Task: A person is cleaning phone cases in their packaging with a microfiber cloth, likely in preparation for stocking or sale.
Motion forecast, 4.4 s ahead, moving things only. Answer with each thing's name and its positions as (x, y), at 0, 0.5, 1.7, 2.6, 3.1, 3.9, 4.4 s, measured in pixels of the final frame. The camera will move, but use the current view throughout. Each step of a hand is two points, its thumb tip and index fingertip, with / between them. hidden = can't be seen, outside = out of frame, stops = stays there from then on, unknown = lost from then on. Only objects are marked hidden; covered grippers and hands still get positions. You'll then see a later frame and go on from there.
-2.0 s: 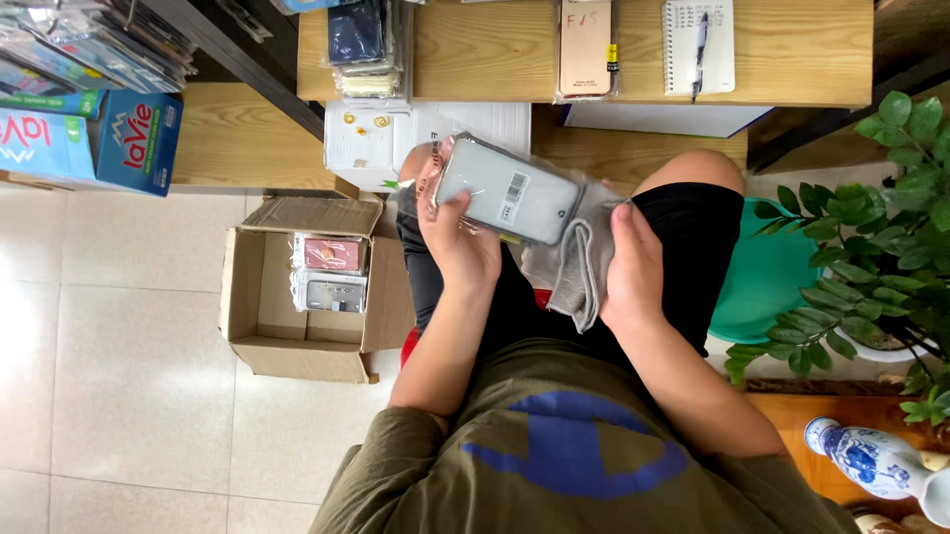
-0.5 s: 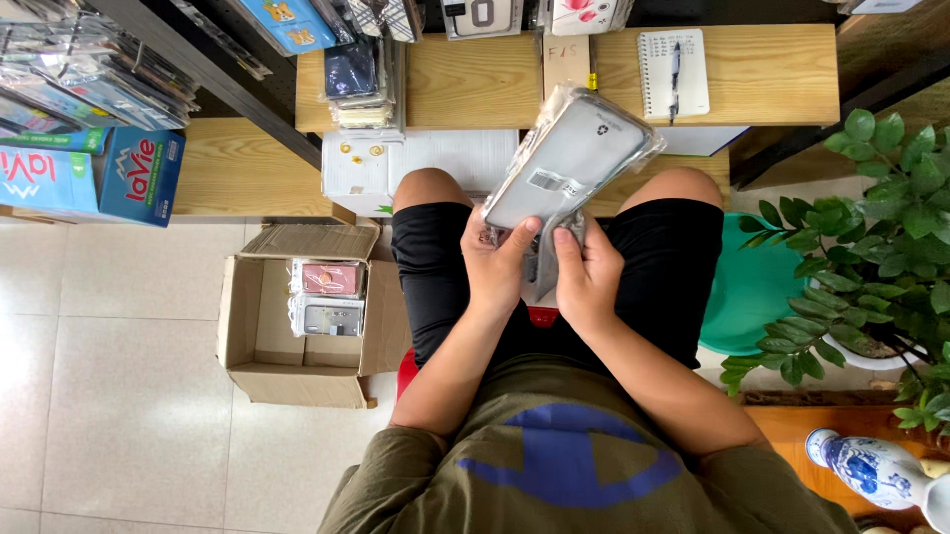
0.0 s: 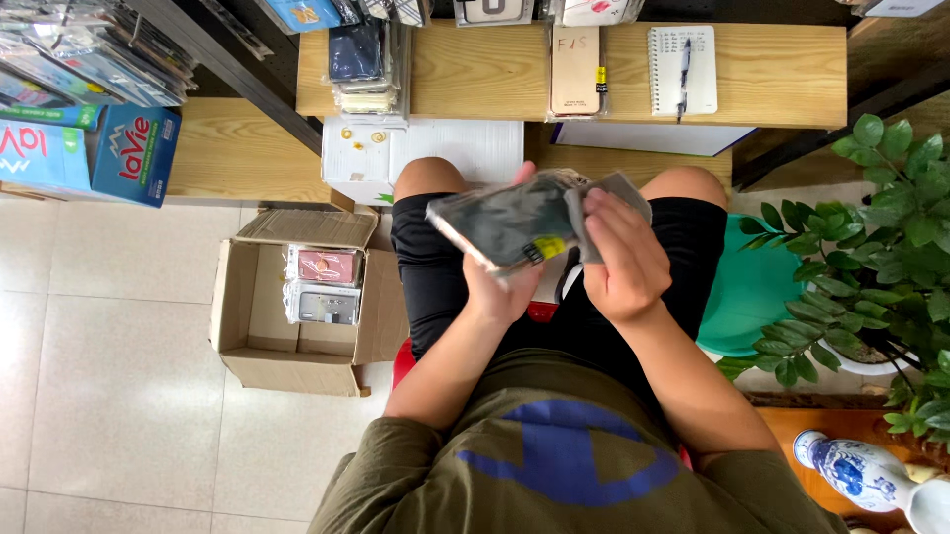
teal phone case in plastic sleeve: (508, 223) (496, 222) (495, 221) (575, 75) stops
gray microfiber cloth: (612, 205) (643, 194) (564, 282) (589, 232) (601, 217) (770, 80) (754, 99)
left hand: (512, 203)/(517, 170) (436, 202)/(485, 152) (430, 202)/(469, 148) (555, 70)/(554, 68) (539, 75)/(523, 55) (542, 71)/(534, 63) (554, 62)/(536, 62)
right hand: (594, 217)/(590, 208) (663, 211)/(662, 179) (574, 221)/(552, 236) (622, 177)/(590, 185) (634, 180)/(598, 171) (856, 77)/(827, 57) (781, 100)/(800, 86)

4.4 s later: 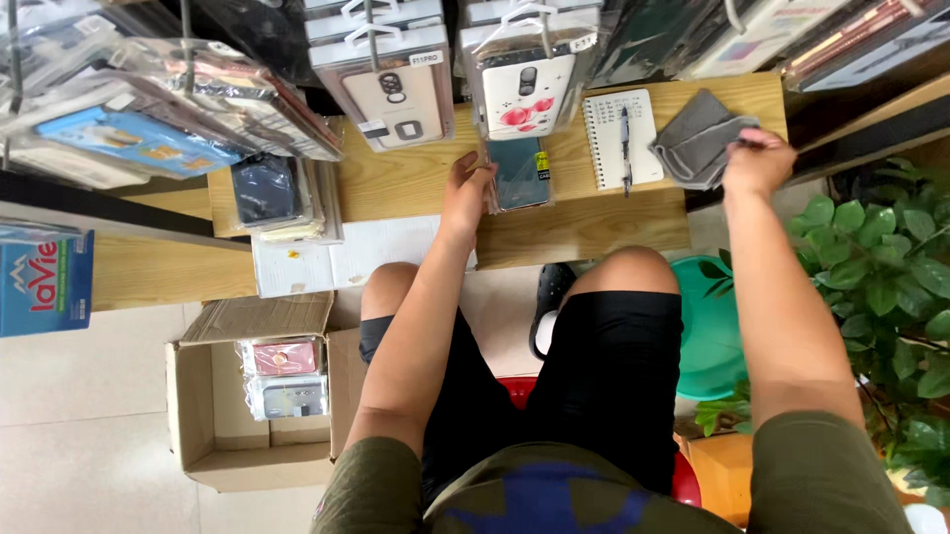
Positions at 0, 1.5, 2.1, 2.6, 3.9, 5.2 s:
stack of packaged phone cases: (518, 174) (416, 378) (463, 351) (461, 336) (462, 311) (462, 382)
gray microfiber cloth: (699, 141) (717, 150) stops
left hand: (492, 164)/(473, 154) (463, 377)/(376, 318) (489, 332)/(447, 268) (488, 328)/(445, 270) (487, 326)/(453, 280) (479, 380)/(443, 320)
right hand: (725, 142)/(742, 128) (439, 382)/(458, 345) (493, 377)/(496, 338) (496, 358)/(497, 326) (472, 375)/(491, 308) (498, 403)/(486, 344)

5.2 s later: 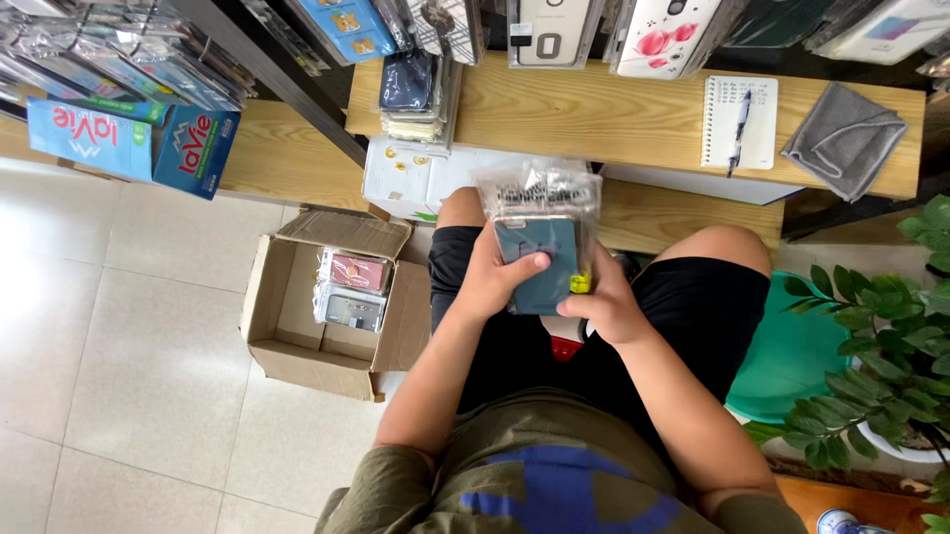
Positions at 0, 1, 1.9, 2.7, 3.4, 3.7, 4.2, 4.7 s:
stack of packaged phone cases: (540, 252) (585, 224) (614, 221) (595, 233) (599, 227) (605, 221) (582, 243) (539, 301)
yellow rubber band: hidden hidden (381, 152) (410, 191) (534, 254) (515, 249) (528, 252) (540, 298)
left hand: (554, 260)/(533, 206) (495, 242)/(470, 194) (391, 164)/(389, 152) (411, 198)/(409, 197) (549, 256)/(547, 251) (504, 247)/(505, 235) (545, 281)/(516, 201) (557, 312)/(540, 211)
right hand: (558, 304)/(564, 244) (559, 265)/(567, 233) (606, 274)/(591, 240) (583, 283)/(576, 249) (586, 267)/(582, 241) (587, 263)/(590, 243) (565, 284)/(567, 243) (540, 336)/(544, 294)

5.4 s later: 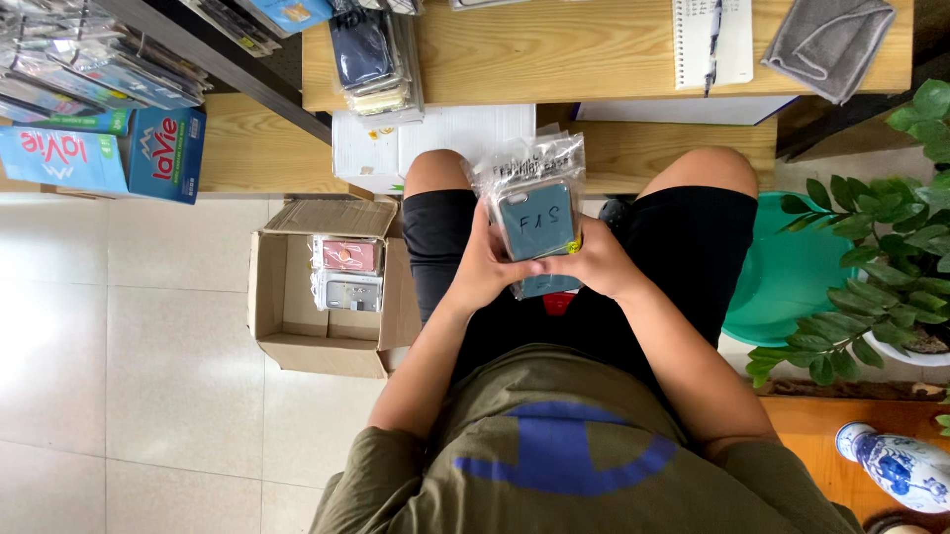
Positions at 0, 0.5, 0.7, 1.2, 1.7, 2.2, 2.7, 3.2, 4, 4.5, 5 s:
stack of packaged phone cases: (536, 220) (545, 221) (542, 219) (560, 209) (561, 209) (568, 207) (547, 222) (490, 235) (520, 252) stops
yellow rubber band: (537, 255) (544, 248) (542, 241) (549, 228) (552, 225) (560, 219) (549, 240) (494, 244) (521, 279) (516, 274) (516, 266)
left hand: (544, 271)/(494, 180) (542, 268)/(519, 198) (539, 256)/(517, 197) (519, 232)/(521, 226) (511, 223)/(515, 230) (497, 214)/(500, 227) (524, 240)/(506, 188) (465, 214)/(484, 214) (488, 229)/(517, 233) (492, 228)/(522, 225) (487, 221)/(520, 228)
right hand: (530, 272)/(531, 234) (559, 220)/(559, 198) (552, 212)/(555, 217) (547, 231)/(564, 204) (557, 231)/(568, 208) (565, 225)/(572, 207) (549, 248)/(563, 216) (531, 280)/(547, 222) (527, 289)/(536, 238) (532, 283)/(521, 248) (522, 286)/(517, 245)

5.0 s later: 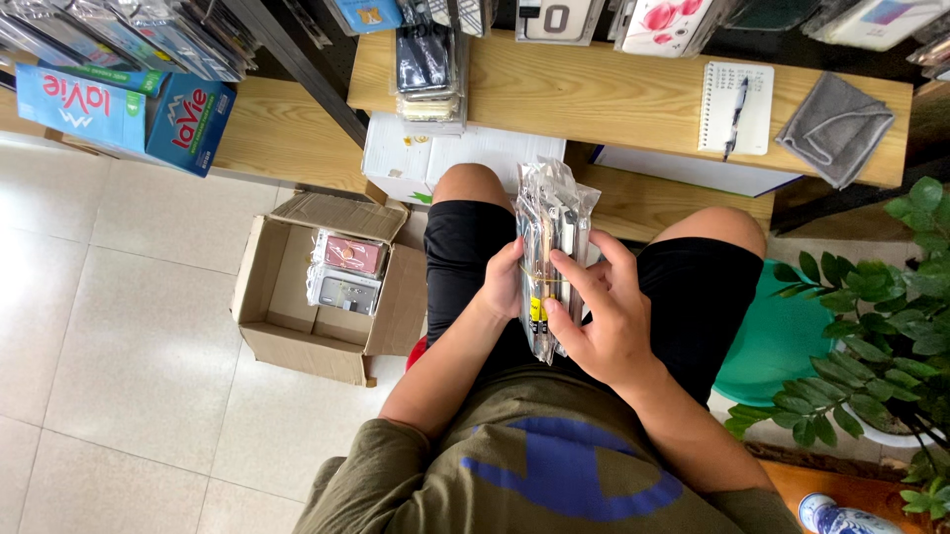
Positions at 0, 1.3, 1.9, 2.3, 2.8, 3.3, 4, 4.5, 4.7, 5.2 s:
stack of packaged phone cases: (552, 260) (549, 259) (546, 276) (547, 270) (566, 259) (576, 253) (553, 245) (555, 242) (557, 241) (577, 209)
yellow rubber band: (545, 279) (547, 285) (543, 315) (545, 305) (557, 282) (561, 291) (539, 293) (552, 280) (556, 276) (577, 220)
left hand: (521, 234)/(551, 245) (522, 240)/(553, 244) (524, 264)/(549, 256) (521, 259)/(549, 248) (537, 236)/(559, 242) (541, 237)/(565, 238) (532, 259)/(568, 214) (534, 241)/(564, 224) (532, 231)/(561, 219) (546, 203)/(527, 159)
right hand: (549, 298)/(554, 257) (536, 310)/(562, 260) (536, 343)/(577, 281) (537, 334)/(591, 268) (548, 310)/(574, 266) (547, 313)/(578, 270) (542, 314)/(557, 277) (548, 303)/(541, 277) (551, 297)/(572, 259) (555, 238)/(603, 192)

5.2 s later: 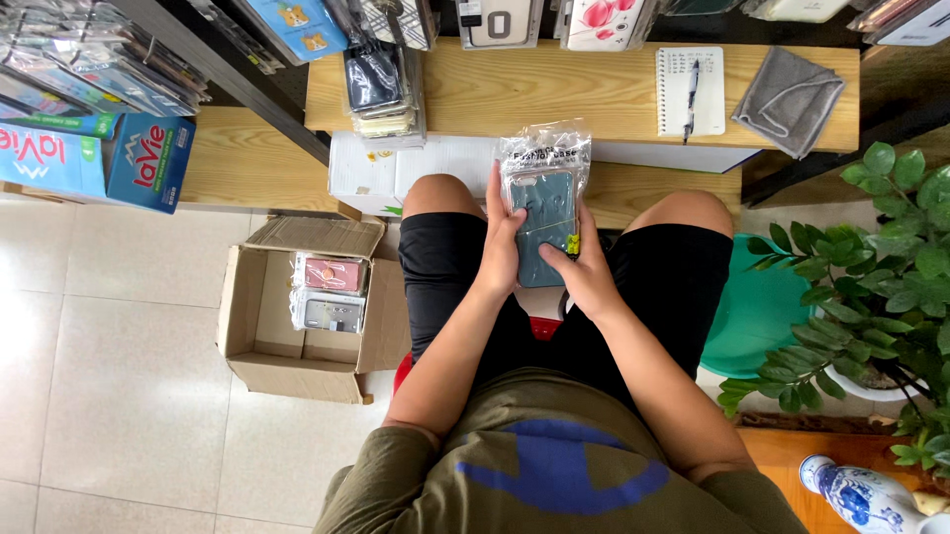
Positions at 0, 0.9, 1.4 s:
stack of packaged phone cases: (543, 215) (567, 100) (570, 98)
yellow rubber band: (545, 225) (569, 89) (570, 90)
left hand: (515, 209)/(491, 167) (548, 211)/(540, 192) (570, 232)/(564, 213)
right hand: (527, 244)/(570, 192) (569, 132)/(597, 127) (688, 114)/(710, 79)

